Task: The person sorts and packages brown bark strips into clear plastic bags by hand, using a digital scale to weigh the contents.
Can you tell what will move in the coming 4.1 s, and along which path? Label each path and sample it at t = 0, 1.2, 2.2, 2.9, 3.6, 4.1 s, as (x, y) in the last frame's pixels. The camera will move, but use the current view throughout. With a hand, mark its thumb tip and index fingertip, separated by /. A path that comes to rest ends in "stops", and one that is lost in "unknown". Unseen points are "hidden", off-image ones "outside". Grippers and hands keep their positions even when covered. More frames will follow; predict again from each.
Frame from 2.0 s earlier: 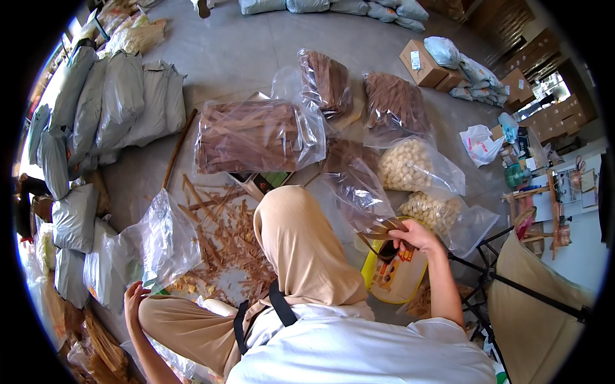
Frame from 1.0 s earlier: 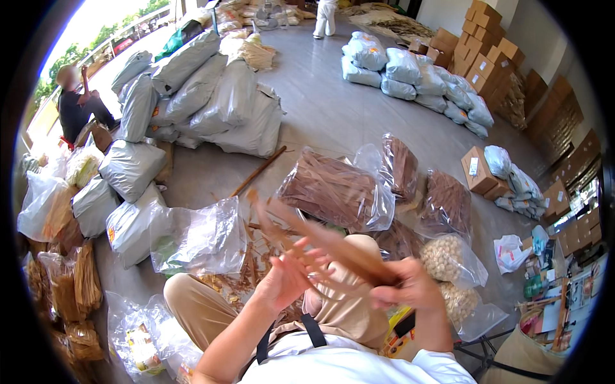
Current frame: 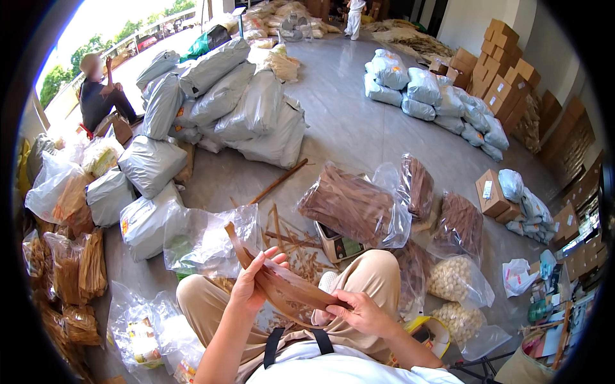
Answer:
bunch of brown bark strips: (284, 286) (353, 249) (304, 272) (282, 272) (293, 260) (303, 272)
left hand: (259, 253)/(275, 250) (294, 241)/(317, 252) (304, 248)/(310, 252) (281, 241)/(288, 241) (301, 244)/(301, 239) (312, 283)/(318, 274)
right hand: (328, 310)/(326, 306) (342, 258)/(345, 252) (317, 262)/(312, 250) (319, 302)/(320, 303) (293, 293)/(293, 285) (316, 271)/(308, 271)

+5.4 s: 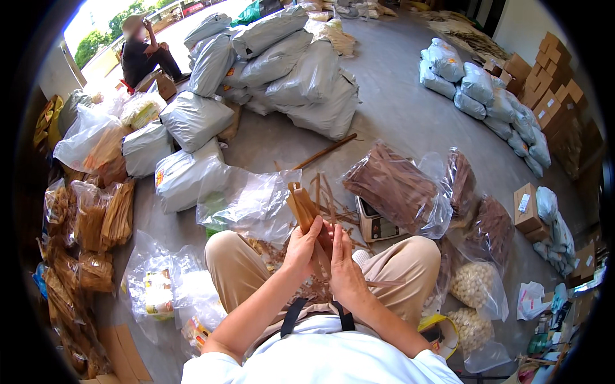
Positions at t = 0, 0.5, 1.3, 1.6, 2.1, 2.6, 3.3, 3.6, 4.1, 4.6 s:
bunch of brown bark strips: (313, 230) (308, 222) (463, 249) (436, 250) (423, 246) (414, 247) (425, 246) (422, 245) (413, 232) hidden
left hand: (318, 216)/(326, 225) (334, 224)/(331, 223) (407, 208)/(409, 191) (411, 233)/(413, 214) (424, 228)/(419, 220) (423, 227)/(420, 224) (390, 213)/(398, 197) (390, 214)/(397, 195) (416, 220)/(412, 208) (421, 238)/(424, 225)
right hand: (337, 267)/(341, 227) (323, 260)/(344, 224) (462, 266)/(467, 260) (433, 259)/(431, 263) (423, 261)/(420, 259) (414, 261)/(419, 245) (426, 252)/(428, 238) (424, 254)/(427, 240) (415, 245)/(419, 232) (419, 228)/(416, 223)

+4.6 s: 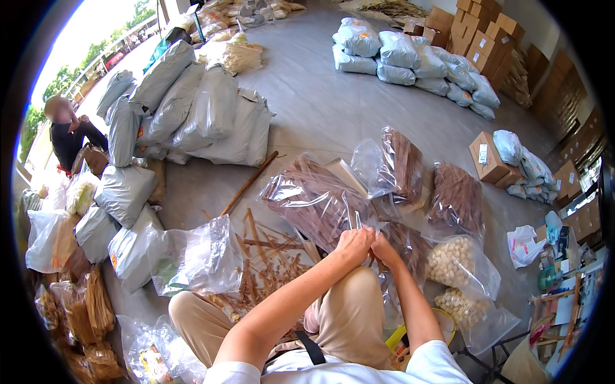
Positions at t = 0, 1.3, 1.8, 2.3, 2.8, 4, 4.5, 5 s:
right hand: (363, 237)/(360, 233) (337, 205)/(338, 200) (333, 209)/(325, 197) (329, 218)/(322, 201) (330, 211)/(324, 195) (334, 220)/(334, 206) (350, 244)/(345, 234) (396, 229)/(387, 228)

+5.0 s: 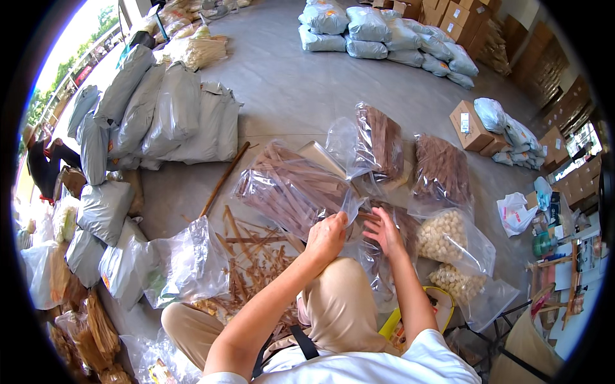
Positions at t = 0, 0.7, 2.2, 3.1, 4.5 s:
left hand: (343, 229)/(343, 222) (349, 228)/(349, 223) (354, 234)/(355, 228) (264, 267)/(263, 240) (170, 334)/(161, 321)
right hand: (380, 211)/(372, 210) (346, 203)/(343, 198) (318, 203)/(317, 200) (358, 226)/(358, 218) (373, 286)/(368, 282)

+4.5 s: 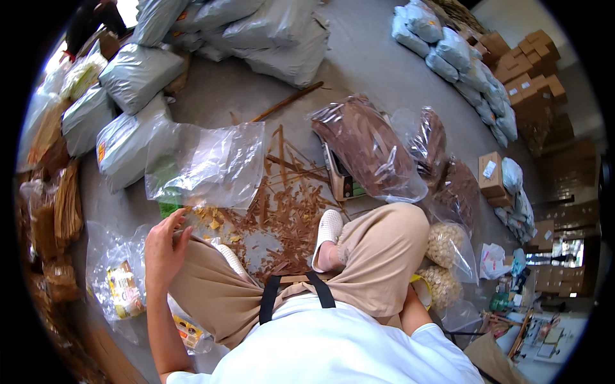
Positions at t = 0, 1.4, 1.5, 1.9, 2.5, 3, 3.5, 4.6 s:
single thin bark strip: hidden hidden hidden hidden (369, 274) (398, 255) hidden hidden
left hand: (187, 231)/(182, 212) (185, 192)/(184, 211) (183, 193)/(183, 211) (182, 195)/(182, 212) (185, 196)/(185, 212) stops
right hand: (382, 255)/(378, 250) (381, 284)/(380, 284) (383, 284)/(381, 282) (373, 262)/(372, 258) (364, 302)/(361, 299) (402, 285)/(398, 284) (392, 200)/(390, 197) (372, 254)/(368, 250)

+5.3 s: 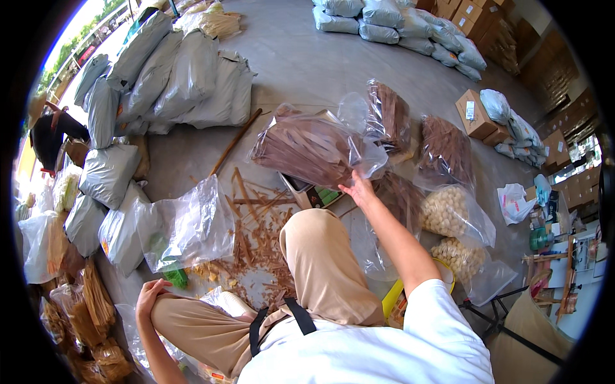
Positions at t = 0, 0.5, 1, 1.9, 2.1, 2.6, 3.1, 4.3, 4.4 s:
partly filled clear bag of dark bark strips: (396, 216) (396, 216) (396, 216) (396, 216) (396, 216) (396, 216) (386, 222) stops
left hand: (162, 279)/(170, 286) (160, 284)/(167, 290) (161, 278)/(167, 284) (150, 311)/(156, 313) (154, 303)/(160, 306) (154, 291)/(153, 289) outside/(420, 383) (186, 265)/(161, 225) (173, 268)/(149, 233)
right hand: (353, 169)/(353, 167) (355, 251)/(359, 238) (385, 191)/(385, 187) (390, 139)/(388, 140) (423, 137)/(424, 137) (423, 216)/(420, 211) (386, 256)/(391, 244) (376, 277)/(377, 270) (378, 272)/(380, 264)

